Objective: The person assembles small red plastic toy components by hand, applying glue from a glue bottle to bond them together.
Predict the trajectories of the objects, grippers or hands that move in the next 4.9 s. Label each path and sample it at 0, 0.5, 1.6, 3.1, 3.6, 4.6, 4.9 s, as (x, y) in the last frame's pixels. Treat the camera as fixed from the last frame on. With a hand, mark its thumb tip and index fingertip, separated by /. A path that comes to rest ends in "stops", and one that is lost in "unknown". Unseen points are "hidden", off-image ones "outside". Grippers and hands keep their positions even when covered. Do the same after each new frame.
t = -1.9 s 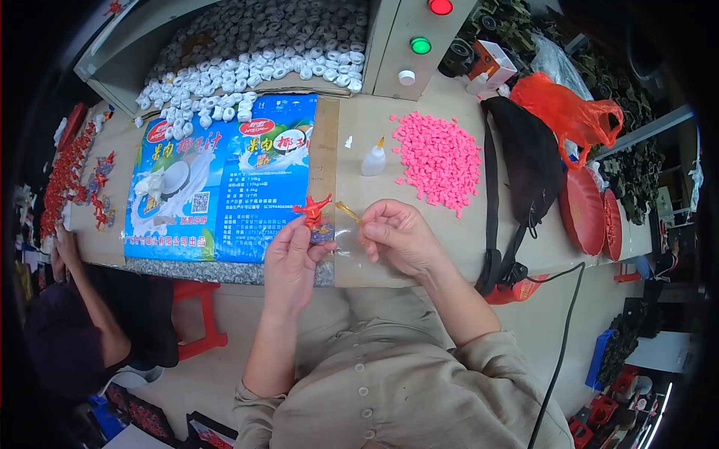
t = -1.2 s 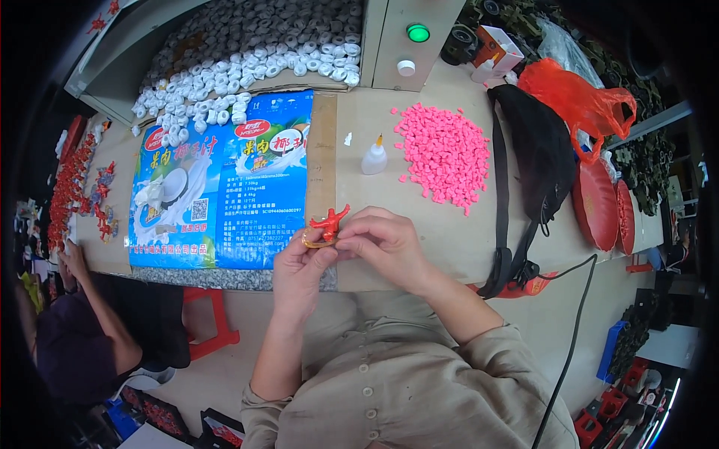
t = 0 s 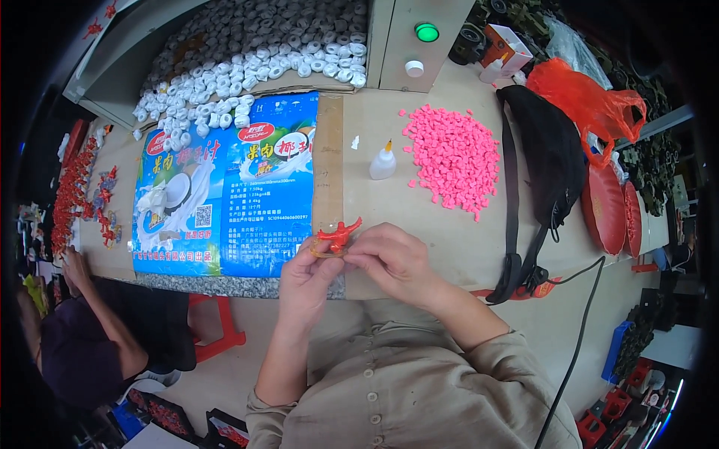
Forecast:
curved amber plastic piece: (327, 255) (325, 256) (325, 259) (328, 248) (326, 249) (328, 240) (329, 239)
left hand: (340, 263)/(341, 237) (336, 264)/(339, 238) (338, 264)/(338, 240) (333, 257)/(344, 237) (338, 253)/(343, 235) (332, 243)/(340, 234) (337, 242)/(343, 232)
right hand: (358, 259)/(354, 252) (355, 262)/(353, 253) (351, 263)/(356, 254) (353, 253)/(354, 247) (352, 249)/(353, 242) (358, 241)/(359, 245) (362, 238)/(362, 243)

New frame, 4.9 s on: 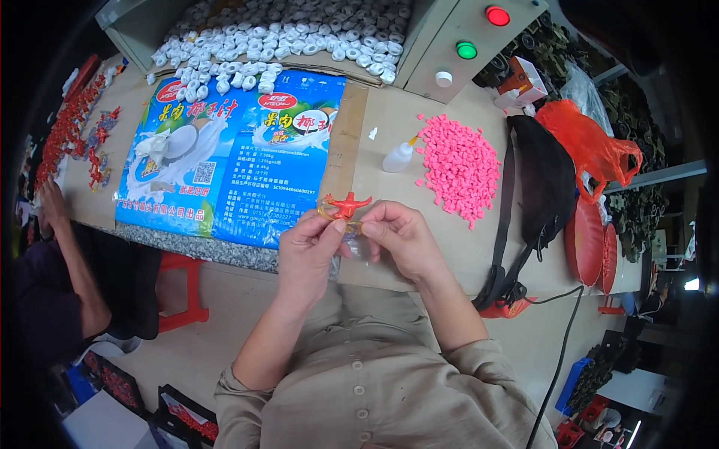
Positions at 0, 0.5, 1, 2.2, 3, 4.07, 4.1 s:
red toy figurine with translucent base: (347, 209) (349, 202) (353, 198) (341, 215) (329, 235) (331, 216) (331, 217)
curved amber plastic piece: (334, 219) (336, 214) (340, 209) (336, 230) (348, 234) (344, 213) (344, 213)
left hand: (342, 223)/(348, 214) (343, 217)/(349, 206) (345, 214)/(352, 199) (335, 233)/(343, 216) (341, 253)/(324, 217) (339, 222)/(340, 208) (339, 222)/(339, 208)
right hand: (367, 224)/(364, 229) (369, 226)/(368, 220) (370, 222)/(371, 218) (363, 231)/(362, 223) (361, 232)/(361, 224) (357, 221)/(354, 217) (356, 221)/(354, 217)

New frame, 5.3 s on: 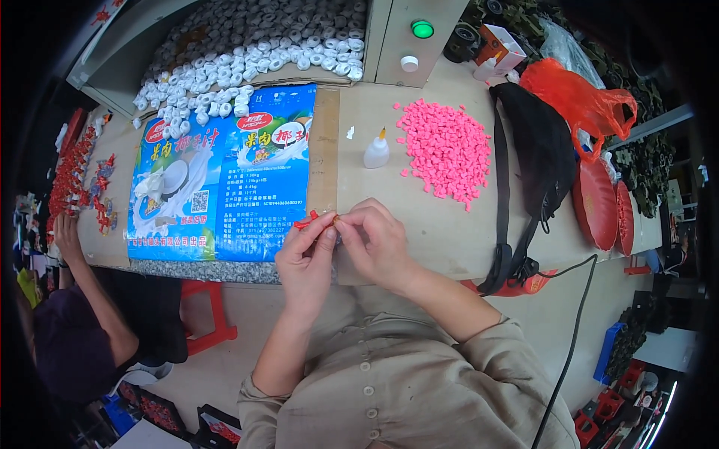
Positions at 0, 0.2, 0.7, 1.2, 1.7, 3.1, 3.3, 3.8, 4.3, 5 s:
red toy figurine with translucent base: (318, 224) (314, 224) (315, 225) (316, 226) (312, 228) (323, 235) (317, 223) (325, 210) (317, 211) (107, 214)
curved amber plastic piece: (336, 220) (330, 221) (334, 222) (334, 223) (328, 229) (316, 243) (313, 235) (322, 222) (316, 223) (116, 217)
right hand: (343, 227)/(347, 224) (342, 227)/(345, 221) (343, 231)/(346, 221) (343, 232)/(348, 222) (354, 226)/(351, 206) (337, 252)/(331, 228) (345, 241)/(340, 221) (348, 220)/(344, 222) (342, 223)/(340, 225) (365, 217)/(360, 211)

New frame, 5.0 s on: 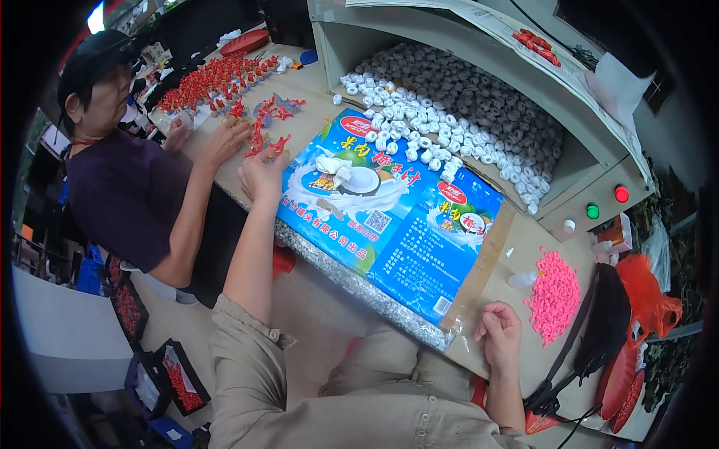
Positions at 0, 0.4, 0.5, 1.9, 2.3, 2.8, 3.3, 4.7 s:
red toy figurine with translucent base: hidden hidden hidden (384, 208) (387, 203) (383, 202) (414, 258) (474, 295)
curved amber plastic piece: hidden hidden hidden hidden (404, 84) (452, 249) (457, 256) (458, 257)
white glue bottle with yellow nozzle: (521, 280) (521, 280) (521, 280) (521, 280) (521, 280) (521, 280) (521, 280) (518, 313)
left hand: (288, 158)/(275, 158) (277, 160)/(249, 161) (278, 142)/(257, 138) (378, 224)/(377, 221) (383, 221)/(380, 218) (384, 207)/(384, 195) (406, 273)/(409, 264) (464, 308)/(470, 292)
right hand: (488, 316)/(486, 310) (487, 316)/(486, 312) (488, 316)/(487, 312) (408, 92)/(406, 86) (423, 86)/(421, 82) (466, 259)/(471, 248) (473, 276)/(476, 267) (526, 317)/(524, 306)

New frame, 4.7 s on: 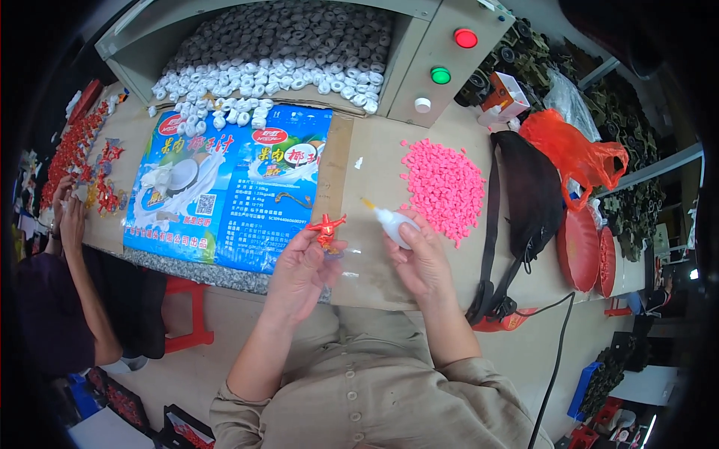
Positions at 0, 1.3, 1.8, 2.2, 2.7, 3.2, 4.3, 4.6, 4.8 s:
red toy figurine with translucent base: (327, 229) (330, 240) (330, 241) (330, 240) (332, 240) (325, 234) (328, 244) stops
white glue bottle with yellow nozzle: (395, 226) (390, 255) (390, 255) (390, 256) (388, 256) (399, 247) (398, 240) stops
left hand: (317, 250)/(326, 228) (341, 262)/(333, 234) (344, 263)/(333, 236) (345, 263)/(333, 236) (346, 265)/(334, 239) (336, 261)/(328, 232) (344, 267)/(325, 235) (345, 268)/(329, 235) unknown
right hand: (406, 227)/(400, 214) (384, 264)/(398, 245) (385, 264)/(400, 246) (382, 265)/(397, 247) (381, 264)/(397, 246) (398, 252)/(404, 239) (414, 233)/(404, 232) stops

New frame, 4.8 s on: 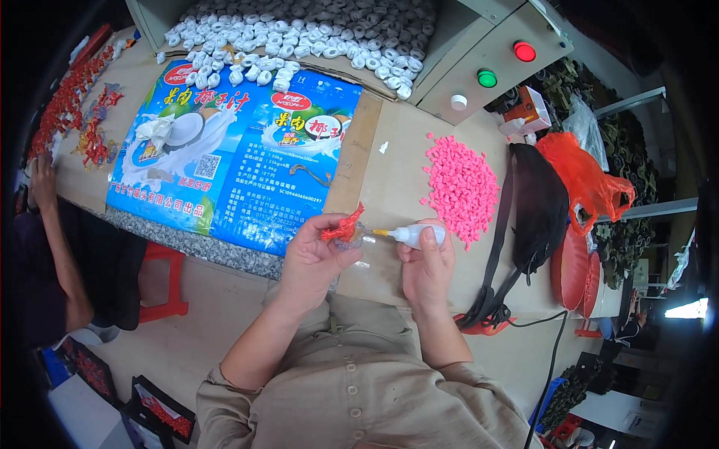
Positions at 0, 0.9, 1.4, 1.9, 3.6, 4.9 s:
red toy figurine with translucent base: (346, 229) (349, 231) (352, 229) (355, 228) (355, 226) (355, 215)
right hand: (433, 231)/(423, 228) (435, 233)/(425, 227) (438, 238)/(432, 229) (438, 238)/(434, 228) (438, 237)/(435, 229) (413, 248)/(432, 239)

